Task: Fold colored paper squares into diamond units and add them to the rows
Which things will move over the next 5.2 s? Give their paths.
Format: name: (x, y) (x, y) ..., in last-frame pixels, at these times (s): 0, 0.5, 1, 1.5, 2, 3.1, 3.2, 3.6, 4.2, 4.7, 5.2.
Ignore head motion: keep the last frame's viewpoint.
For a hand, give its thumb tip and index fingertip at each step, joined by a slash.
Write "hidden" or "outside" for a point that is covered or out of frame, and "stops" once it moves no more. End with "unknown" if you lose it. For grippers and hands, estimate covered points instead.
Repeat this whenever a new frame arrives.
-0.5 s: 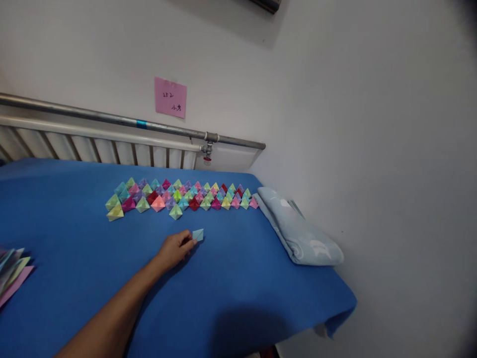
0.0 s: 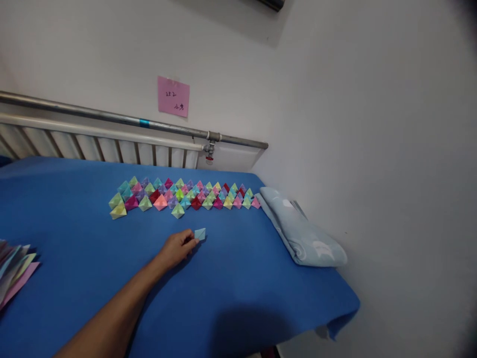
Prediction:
light blue folded paper: (200, 234) (196, 227) (196, 227) (200, 230) (195, 235) (190, 250) stops
left hand: (201, 240)/(192, 245) (199, 232)/(190, 240) (200, 231)/(192, 240) (203, 234)/(193, 242) (197, 228)/(191, 235) (185, 248)/(185, 249) (186, 248)/(189, 251) (189, 253)/(191, 248) (188, 248)/(189, 247) (188, 246)/(186, 251) (187, 243)/(184, 252)

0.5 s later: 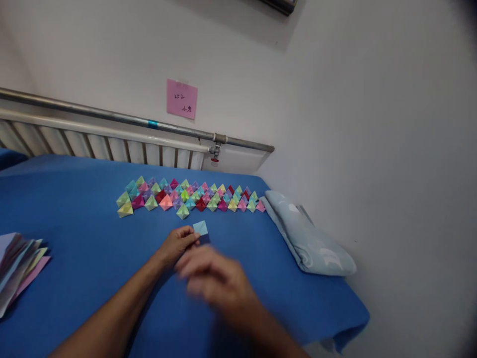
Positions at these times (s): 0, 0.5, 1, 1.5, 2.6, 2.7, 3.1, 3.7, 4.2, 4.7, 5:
light blue folded paper: (200, 229) (200, 229) (204, 231) (200, 237) (194, 251) stops
left hand: (203, 234)/(194, 242) (204, 233)/(196, 241) (207, 236)/(197, 244) (201, 230)/(195, 236) (189, 249)/(189, 250) (190, 249)/(193, 252) (192, 255)/(195, 250) (192, 250)/(193, 249) (192, 247)/(190, 252) stops
right hand: (201, 248)/(196, 248) (201, 224)/(203, 232) (205, 225)/(205, 233) (200, 232)/(199, 236) (202, 253)/(193, 250) (203, 254)/(193, 251) (200, 254)/(194, 251) (198, 252)/(195, 252) (199, 247)/(199, 252) stops

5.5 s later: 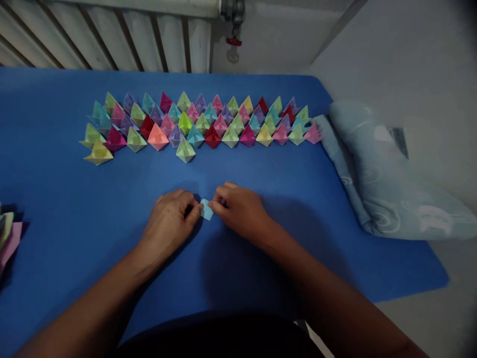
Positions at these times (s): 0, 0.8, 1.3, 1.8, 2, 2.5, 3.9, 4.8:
light blue folded paper: (206, 210) (208, 212) (208, 212) (205, 211) (204, 210) (204, 212) (209, 190) (203, 202)
left hand: (201, 203)/(194, 213) (203, 216)/(206, 199) (211, 226)/(203, 199) (199, 231)/(202, 211) (197, 230)/(202, 212) (199, 231)/(202, 212) (214, 200)/(198, 193) (200, 204)/(205, 203)
right hand: (212, 200)/(217, 207) (211, 201)/(217, 203) (211, 201)/(216, 200) (206, 203)/(210, 199) (205, 204)/(210, 200) (203, 206)/(206, 203) (211, 197)/(217, 202) (209, 205)/(211, 211)

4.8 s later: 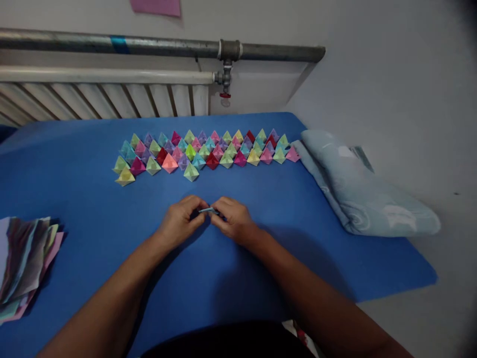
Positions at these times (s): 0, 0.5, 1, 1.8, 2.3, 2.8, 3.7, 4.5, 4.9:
left hand: (204, 211)/(208, 211) (207, 225)/(210, 218) (207, 220)/(208, 218) (206, 210)/(207, 213) (206, 218)/(211, 212) (203, 225)/(211, 212) (195, 231)/(207, 221) (194, 222)/(204, 217) (194, 200)/(202, 198)
right hand: (211, 212)/(213, 218) (214, 222)/(210, 218) (213, 219)/(213, 219) (214, 211)/(217, 215) (214, 210)/(217, 214) (215, 211)/(215, 213) (209, 215)/(214, 211) (211, 214)/(212, 211) (214, 216)/(212, 212)

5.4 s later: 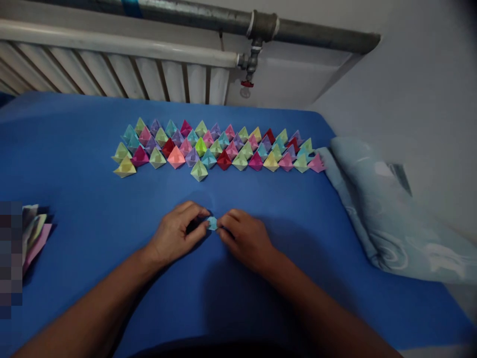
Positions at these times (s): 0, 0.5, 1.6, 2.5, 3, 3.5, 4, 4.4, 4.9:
light blue folded paper: (212, 224) (209, 228) (209, 230) (210, 224) (206, 223) (198, 219) (205, 231) stops
left hand: (206, 220)/(210, 216) (207, 228)/(208, 227) (204, 224)/(206, 229) (209, 225)/(209, 217) (204, 223)/(205, 218) (191, 217)/(197, 210) (202, 227)/(209, 219) (205, 232)/(210, 213) (202, 225)/(209, 215)
right hand: (219, 229)/(217, 230) (213, 226)/(210, 226) (216, 226)/(211, 229) (222, 226)/(216, 228) (218, 230)/(212, 232) (217, 231)/(213, 237) (210, 227)/(209, 227) (213, 222)/(209, 228) (211, 222)/(208, 227)

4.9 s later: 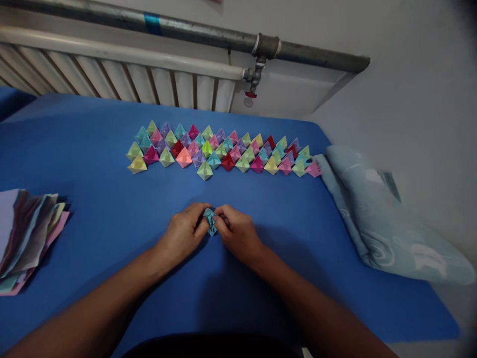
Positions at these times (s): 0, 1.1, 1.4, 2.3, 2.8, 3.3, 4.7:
left hand: (208, 218)/(214, 210) (209, 219)/(217, 212) (213, 222)/(215, 217) (205, 221)/(205, 229) (206, 218)/(204, 227) (206, 212)/(204, 221) (210, 224)/(211, 219)

